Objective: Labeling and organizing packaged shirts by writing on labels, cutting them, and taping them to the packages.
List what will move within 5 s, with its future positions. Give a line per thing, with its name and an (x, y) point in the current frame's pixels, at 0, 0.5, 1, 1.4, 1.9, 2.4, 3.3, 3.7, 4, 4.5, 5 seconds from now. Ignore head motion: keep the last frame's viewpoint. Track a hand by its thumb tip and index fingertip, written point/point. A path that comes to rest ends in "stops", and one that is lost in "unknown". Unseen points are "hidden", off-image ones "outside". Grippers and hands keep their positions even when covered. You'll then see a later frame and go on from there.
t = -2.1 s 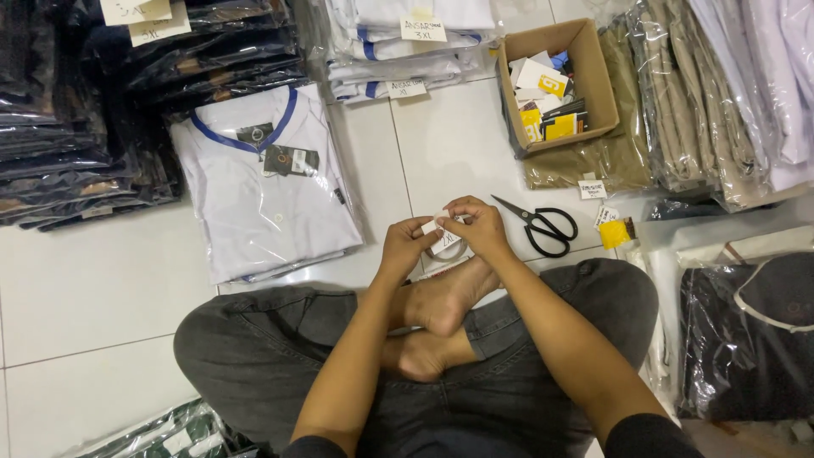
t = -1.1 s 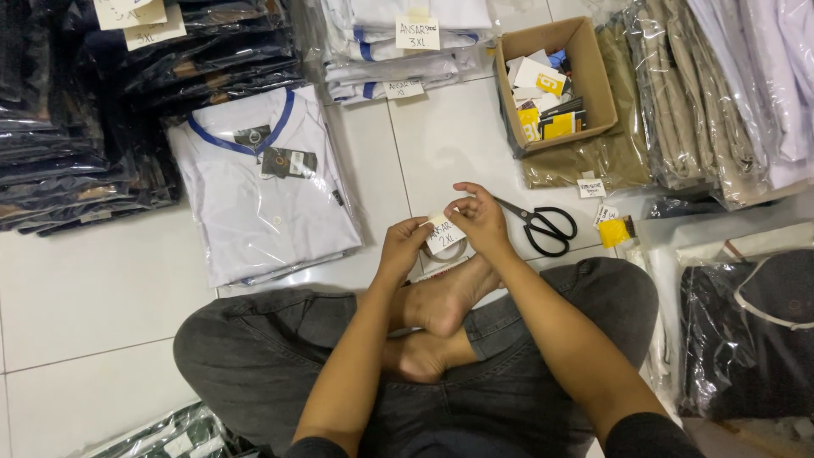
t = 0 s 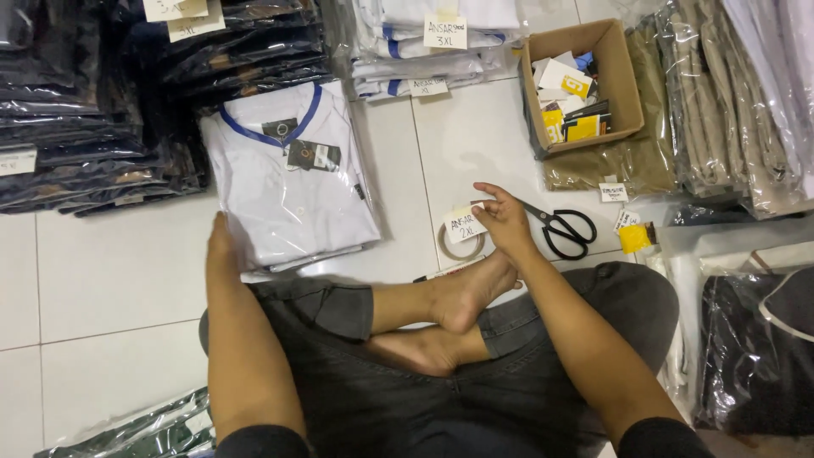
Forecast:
handwritten ANSAR 2XL paper label: (464, 226) (466, 222) (421, 237) (412, 237) (332, 268) stops
stack of bagged white shirts, size 2XL: (295, 179) (339, 178) (352, 176) (349, 176) (345, 178) (340, 187) (310, 188) (315, 179) (314, 179) (316, 180) (317, 185)
bagged white shirts with orange tag, size 3XL: (432, 19) (432, 19) (432, 19) (432, 19) (432, 19) (432, 19) (432, 19) (432, 19) (432, 19) outside outside
left hand: (240, 214)/(232, 219) (316, 218)/(325, 248) (332, 224)/(332, 256) (332, 225)/(330, 256) (293, 191)/(287, 214) (286, 202)/(296, 214) (233, 189)/(232, 195) (263, 179)/(240, 166) (264, 179)/(241, 167) (265, 178)/(246, 167) (266, 182)/(247, 172)
right hand: (473, 212)/(476, 185) (474, 205)/(484, 189) (428, 222)/(443, 197) (410, 220)/(433, 201) (431, 167)/(440, 158) (398, 144)/(417, 141) (373, 171)/(396, 163) (401, 157)/(399, 155) (498, 21)/(480, 49) (485, 21)/(484, 39) (503, 14)/(489, 36)

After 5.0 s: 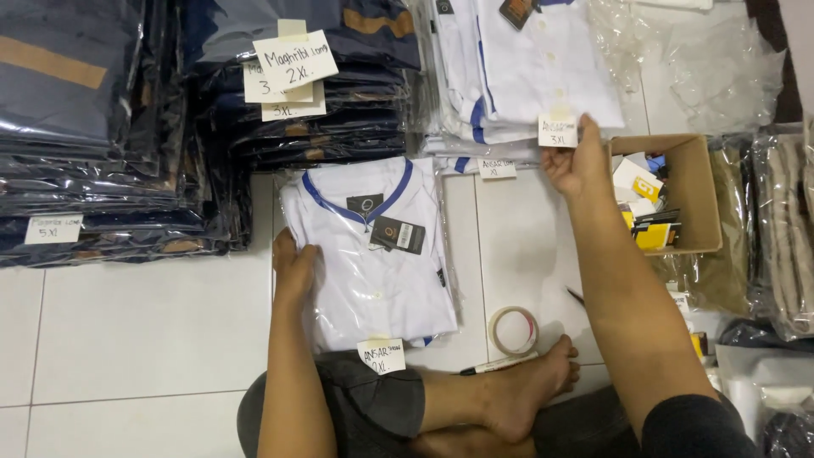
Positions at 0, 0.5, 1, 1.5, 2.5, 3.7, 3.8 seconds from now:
stack of bagged white shirts, size 2XL: (370, 258) (365, 261) (350, 259) (349, 260) (357, 260) (350, 273) (350, 275)
single bagged white shirt with blue collar: hidden (473, 88) (473, 84) (472, 85) (476, 91) (488, 264) (487, 275)
bagged white shirts with orange tag, size 3XL: (541, 66) (541, 92) stops
right hand: (588, 111)/(567, 126) (453, 134)/(451, 152) (472, 125)/(465, 139) (453, 142)/(461, 154) (458, 156)/(456, 165) (490, 345)/(498, 341) (488, 362)/(495, 350)

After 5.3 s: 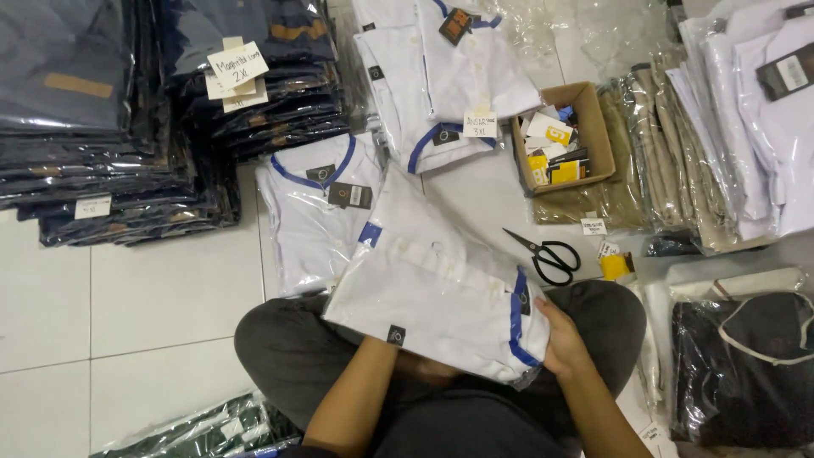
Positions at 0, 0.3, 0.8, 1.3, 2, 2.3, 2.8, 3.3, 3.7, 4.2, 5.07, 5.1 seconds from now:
single bagged white shirt with blue collar: (439, 282) (452, 265) (456, 244) (442, 242) (472, 307) (478, 310) (413, 292) (406, 290) (330, 219) (333, 232) stops
left hand: (388, 295)/(387, 263) (356, 306)/(352, 282) (324, 346)/(319, 327) (345, 313)/(337, 300) (364, 281)/(376, 281) (384, 299)/(398, 286) (344, 286)/(346, 276) (321, 287)/(321, 258) (260, 194)/(238, 170) (289, 258)/(257, 250) (288, 255)/(268, 249) (288, 254)/(268, 248)
right hand: (538, 306)/(520, 297) (536, 305)/(547, 277) (557, 275)/(560, 246) (565, 255)/(555, 238) (553, 309)/(555, 298) (572, 305)/(555, 306) (481, 320)/(477, 311) (484, 308)/(484, 308) (367, 302)/(370, 308) (493, 113)/(470, 147) (458, 72)/(449, 78) (456, 82)/(447, 86)

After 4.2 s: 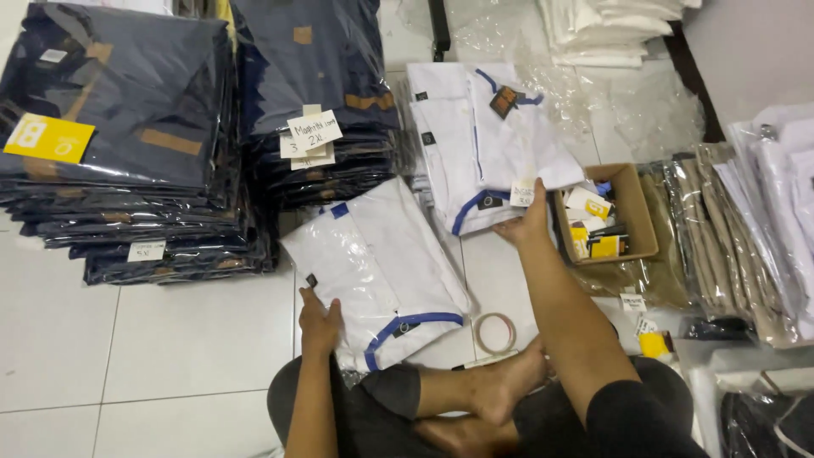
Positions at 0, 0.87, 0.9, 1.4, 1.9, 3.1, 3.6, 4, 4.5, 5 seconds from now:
bagged white shirts with orange tag, size 3XL: (493, 142) (483, 121) (480, 123) (514, 222) (516, 314) (542, 378) (530, 379) (528, 414) (440, 359) (365, 281)
left hand: (336, 298)/(303, 287) (336, 296)/(315, 287) (336, 295)/(315, 287) (319, 286)/(308, 271) (367, 306)/(329, 284) (454, 345)/(461, 346) (452, 337)/(465, 341) (473, 371)/(465, 349) (374, 316)/(370, 295) (331, 299)/(304, 298)
right hand: (545, 172)/(513, 198) (509, 130)/(499, 134) (506, 138)/(495, 140) (581, 211)/(565, 211) (562, 339)/(553, 336) (559, 418)/(552, 376) (569, 364)/(554, 359) (569, 354)/(590, 335) (497, 311)/(510, 268) (417, 273)/(450, 263)

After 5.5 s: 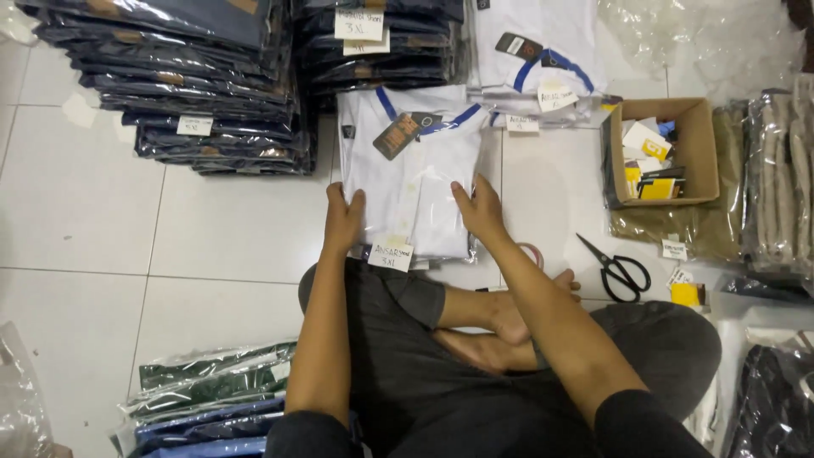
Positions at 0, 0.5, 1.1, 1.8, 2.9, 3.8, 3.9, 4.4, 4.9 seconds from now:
bagged white shirts with orange tag, size 3XL: (411, 172) (405, 169) (407, 158) (409, 162) (401, 168) (415, 167) (408, 165) (395, 161) (410, 165)
left hand: (359, 190)/(342, 184) (366, 229)/(347, 188) (363, 189)/(339, 178) (356, 189)/(335, 179) (351, 188)/(341, 174) (356, 173)/(343, 184) (349, 172)/(337, 175) (342, 180)/(314, 185) (486, 264)/(493, 252)
right hand: (452, 184)/(462, 195) (457, 161)/(462, 143) (470, 169)/(468, 171) (470, 183)/(475, 181) (449, 171)/(475, 159) (489, 165)/(477, 174) (470, 167)/(469, 176) (473, 170)/(471, 169) (541, 257)/(540, 225)

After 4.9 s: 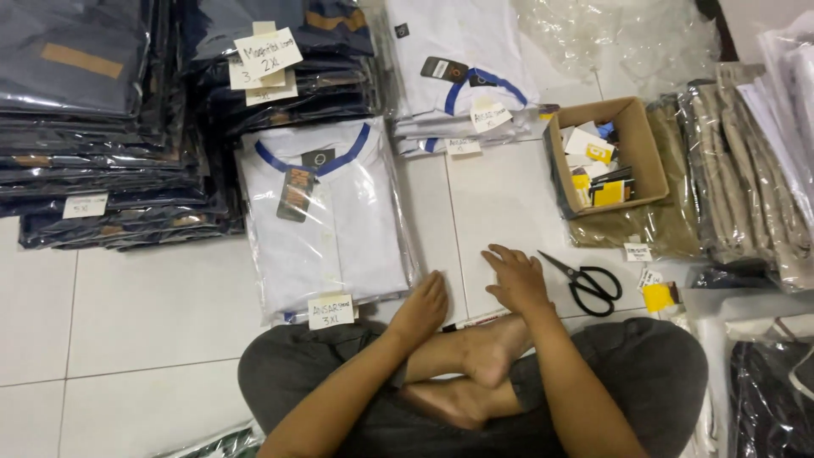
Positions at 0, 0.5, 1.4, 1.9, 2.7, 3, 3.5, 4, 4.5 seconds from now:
stack of bagged white shirts, size XL: (460, 70) (460, 70) (453, 73) (485, 187) (519, 297) (511, 291) (502, 292) (501, 285) (497, 280)
left hand: (436, 308)/(442, 294) (463, 289)/(458, 258) (460, 289)/(455, 258) (459, 307)/(444, 303) (427, 338)/(430, 328) (454, 322)/(423, 322) (442, 287)/(436, 290) (427, 271)/(433, 281) (434, 293)/(424, 296)
right hand: (491, 290)/(484, 256) (503, 174)/(489, 189) (462, 99)/(457, 108) (517, 212)/(511, 220) (542, 363)/(543, 370) (605, 366)/(613, 331) (569, 348)/(570, 298) (578, 296)/(559, 274) (567, 369)/(552, 304)

